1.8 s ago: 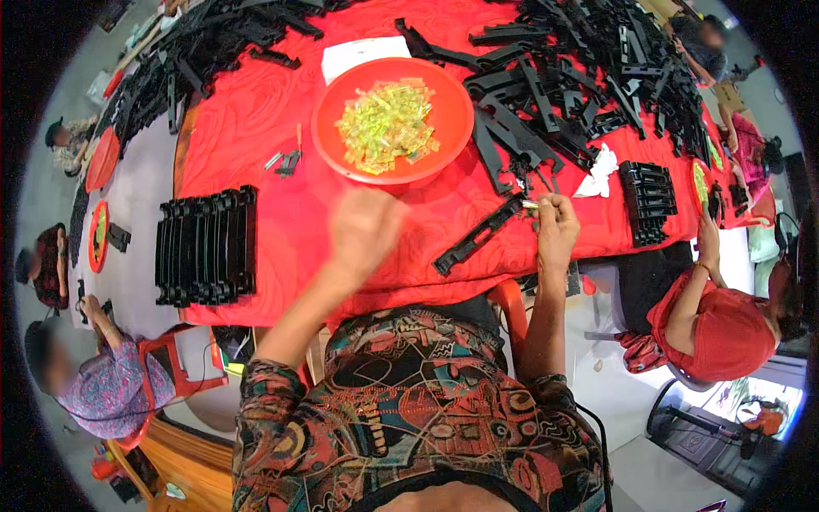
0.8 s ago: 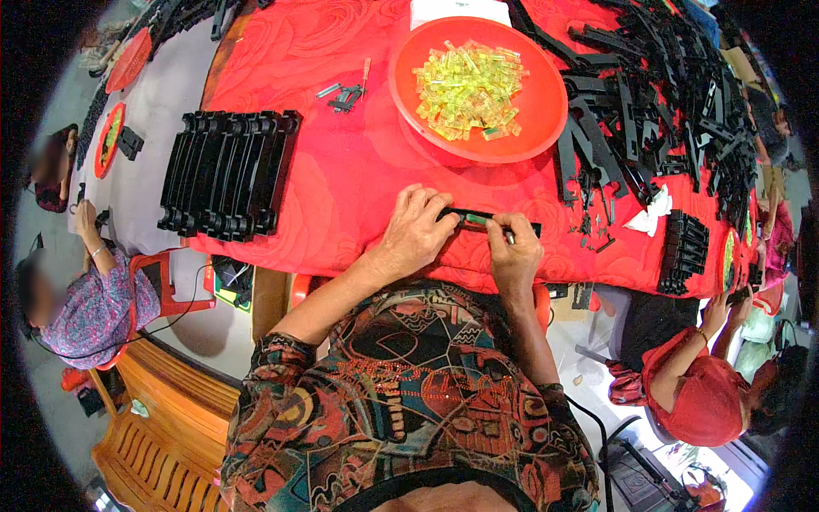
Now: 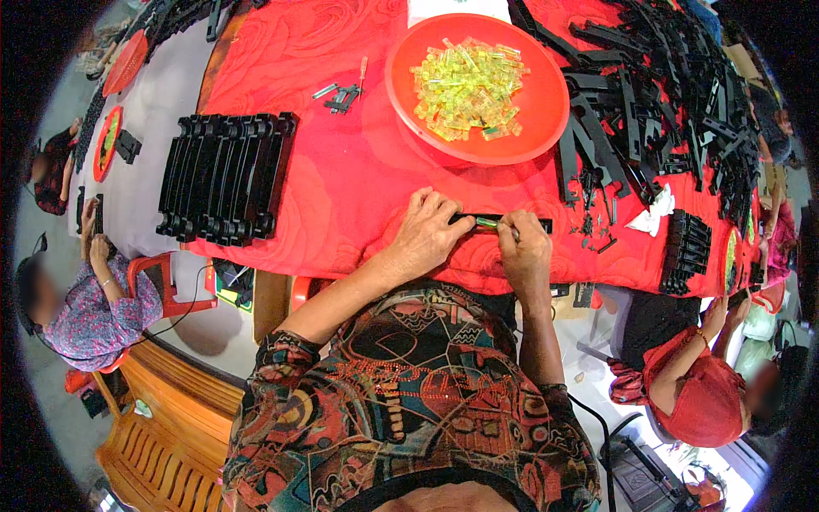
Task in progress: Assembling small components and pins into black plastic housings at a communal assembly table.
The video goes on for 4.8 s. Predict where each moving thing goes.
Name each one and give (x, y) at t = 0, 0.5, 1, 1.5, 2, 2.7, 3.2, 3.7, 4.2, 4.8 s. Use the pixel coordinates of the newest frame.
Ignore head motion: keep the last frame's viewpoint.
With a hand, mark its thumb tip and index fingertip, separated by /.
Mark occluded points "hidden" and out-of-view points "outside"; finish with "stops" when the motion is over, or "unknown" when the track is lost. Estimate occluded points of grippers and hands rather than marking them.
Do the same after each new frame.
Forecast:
long black plastic housing: (485, 223) (485, 221) (472, 227) (465, 228) (466, 223) (456, 210) (454, 217) (452, 211) (450, 208) (455, 196)
thin metal hand tool: (514, 234) (515, 233) (497, 249) (490, 257) (498, 252) (476, 212) (463, 220) hidden hidden (485, 223)
small yellow-green translucent vial: (486, 223) (488, 223) (472, 230) (467, 231) (468, 226) (459, 215) hidden hidden hidden hidden
left hand: (461, 232)/(469, 221) (457, 231)/(467, 221) (447, 236)/(455, 223) (446, 241)/(454, 226) (445, 231)/(448, 223) (433, 220)/(436, 213) (438, 229)/(439, 219) (436, 224)/(437, 216) (434, 226)/(440, 213) (439, 213)/(447, 201)
right hand: (505, 224)/(508, 222) (506, 226)/(508, 222) (485, 234)/(487, 228) (485, 246)/(481, 233) (483, 240)/(481, 230) (511, 195)/(499, 177) (489, 208)/(476, 193) (472, 200)/(461, 190) (467, 205)/(452, 194) (506, 213)/(498, 199)

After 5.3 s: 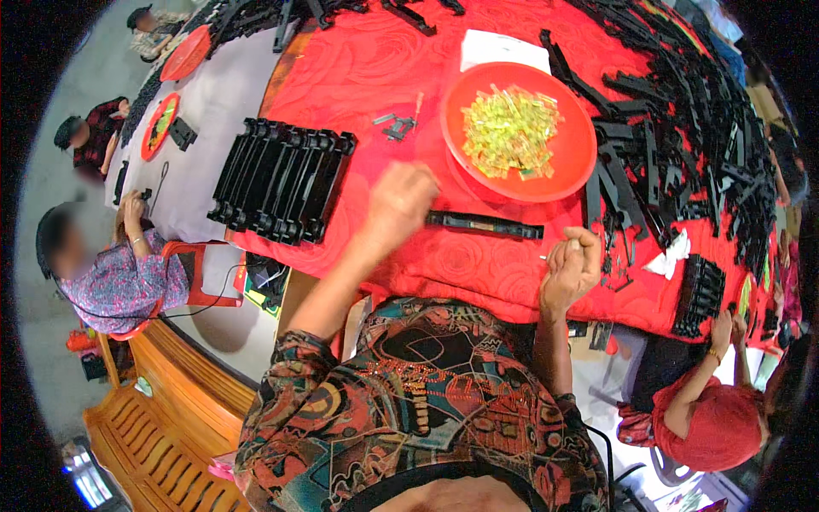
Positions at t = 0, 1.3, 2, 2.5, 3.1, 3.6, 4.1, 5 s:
thin metal hand tool: (546, 257) (520, 259) (544, 264) (520, 244) (509, 239) (506, 246) (507, 246) hidden
small black plastic strip: hidden (478, 246) (500, 251) (484, 232) (477, 230) (484, 235) stops
left hand: (430, 193)/(432, 187) (466, 245)/(470, 248) (469, 254)/(468, 246) (455, 239)/(465, 231) (458, 238)/(451, 227) (469, 237)/(460, 223) stops
right hand: (575, 237)/(568, 230) (499, 244)/(503, 224) (517, 251)/(519, 254) (500, 235)/(505, 242) stops

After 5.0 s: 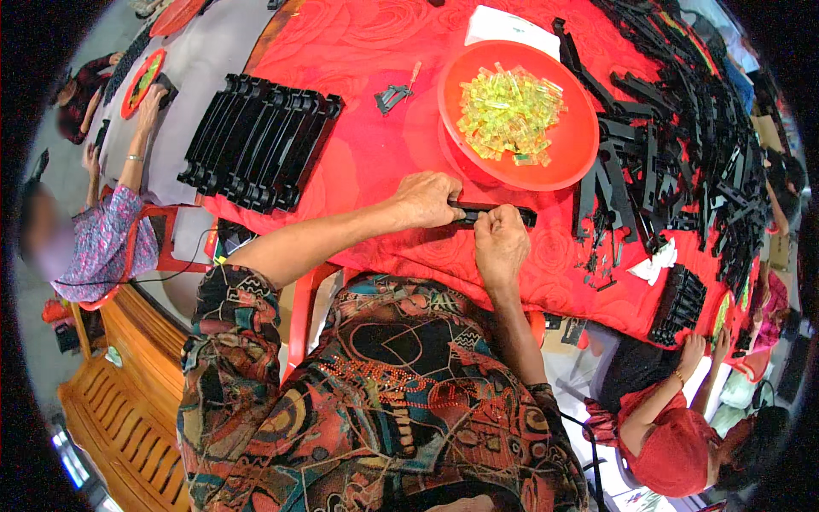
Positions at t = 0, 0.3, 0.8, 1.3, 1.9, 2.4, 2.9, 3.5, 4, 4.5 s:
long black plastic housing: (470, 214) (472, 221) (472, 221) (477, 221) (476, 223) (474, 224) (486, 222) (469, 221) (486, 222) (484, 230)
thin metal hand tool: hidden hidden (523, 260) (496, 228) (494, 228) (491, 229) (499, 226) (491, 223) hidden hidden
small black plastic strip: (470, 214) (475, 220) (477, 223) (478, 222) (477, 224) (475, 225) (485, 222) (470, 222) (487, 223) hidden
left hand: (458, 215)/(445, 202) (461, 221)/(457, 208) (459, 219)/(457, 201) (459, 223)/(453, 208) (458, 223)/(453, 211) (457, 223)/(452, 214) (467, 221)/(467, 209) (447, 228)/(463, 218) (455, 224)/(462, 215) (471, 243)/(477, 229)
right hand: (481, 216)/(493, 220) (486, 221)/(495, 227) (566, 230)/(553, 217) (535, 212)/(529, 197) (534, 211)/(527, 200) (530, 211)/(520, 204) (536, 208)/(528, 199) (529, 205)/(520, 198) (562, 219)/(555, 211) (483, 139)/(481, 128)

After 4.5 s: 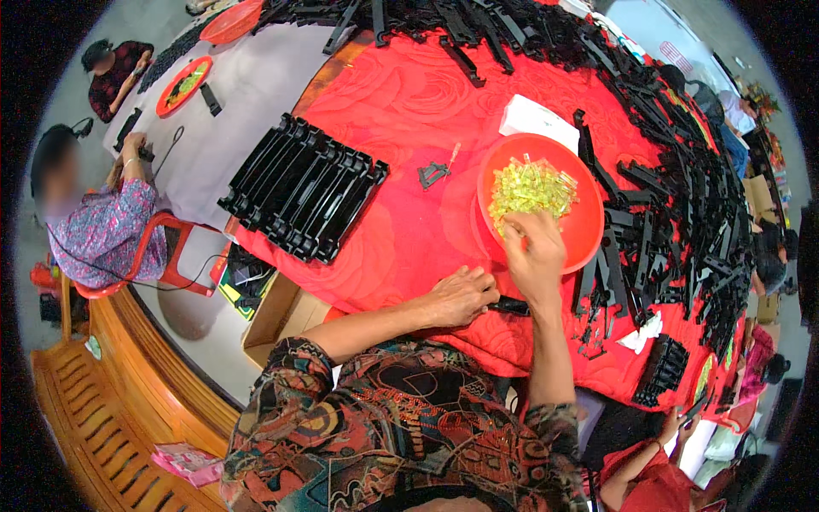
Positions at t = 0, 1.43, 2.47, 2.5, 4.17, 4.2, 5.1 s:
left hand: (482, 314)/(489, 302) (482, 323)/(495, 313) stops
right hand: (510, 227)/(510, 218) (510, 321)/(514, 324) stops

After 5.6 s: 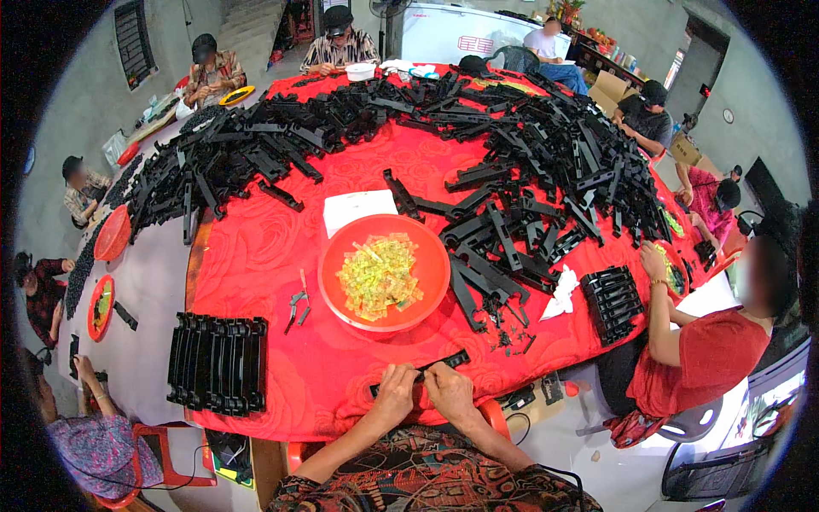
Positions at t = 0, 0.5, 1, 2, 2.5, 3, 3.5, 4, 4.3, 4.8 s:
thin metal hand tool: hidden hidden hidden (323, 352) (329, 354) (336, 357) (501, 341) (457, 364) (477, 348) (480, 334)
small black plastic strip: hidden hidden (294, 318) (294, 318) (350, 329) (412, 339) (474, 346) (431, 367) (450, 349) (452, 335)
left hand: (410, 384)/(417, 373) (406, 386)/(417, 373) (427, 379)/(429, 364) (438, 384)/(441, 363) (442, 380)/(442, 360) (424, 385)/(429, 371) (413, 384)/(416, 372) stops
right hand: (427, 372)/(432, 371) (441, 366)/(444, 360) (433, 370)/(421, 351) (324, 352)/(322, 347) (296, 329)/(297, 321) (328, 358)/(330, 348) (481, 339)/(486, 340) (444, 358)/(448, 361) (461, 343)/(464, 345) (464, 329)/(467, 331)

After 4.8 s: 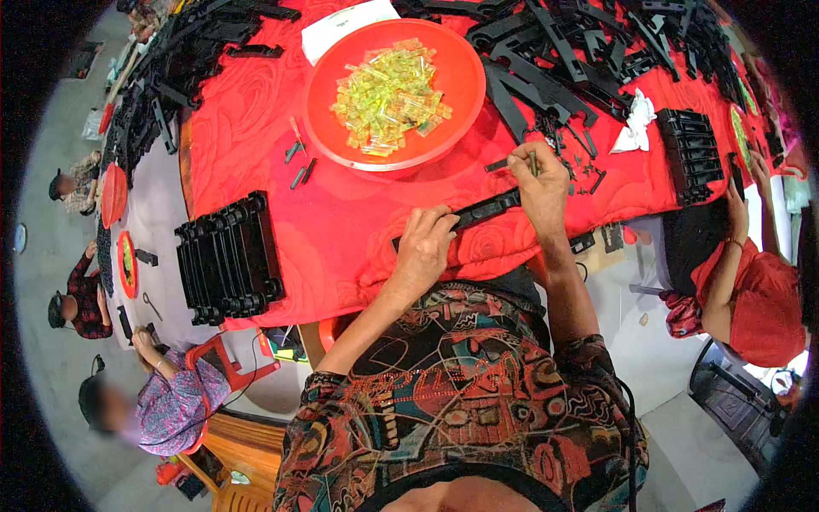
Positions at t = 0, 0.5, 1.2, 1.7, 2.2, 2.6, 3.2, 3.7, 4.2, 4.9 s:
long black plastic housing: (462, 219) (456, 223) (454, 229) (451, 231) (449, 232) (453, 229) (452, 230) (460, 229) stops
thin metal hand tool: (534, 164) (519, 167) (484, 229) (515, 207) (511, 219) (487, 222) (473, 221) (479, 220) (485, 222) (493, 230)
left hand: (448, 234)/(454, 217) (447, 236)/(449, 224) (449, 241)/(446, 230) (422, 241)/(411, 221) (430, 244)/(419, 229) (429, 242)/(417, 228) (429, 239)/(417, 225) (445, 233)/(432, 220) (448, 239)/(433, 231) (453, 238)/(438, 233)
right hand: (511, 157)/(517, 159) (503, 163)/(506, 158) (464, 231)/(465, 221) (492, 203)/(495, 203) (486, 215)/(492, 213) (469, 220)/(477, 218) (466, 223)/(471, 214) (474, 223)/(481, 217) (476, 226)/(492, 217) (477, 226)/(489, 226)

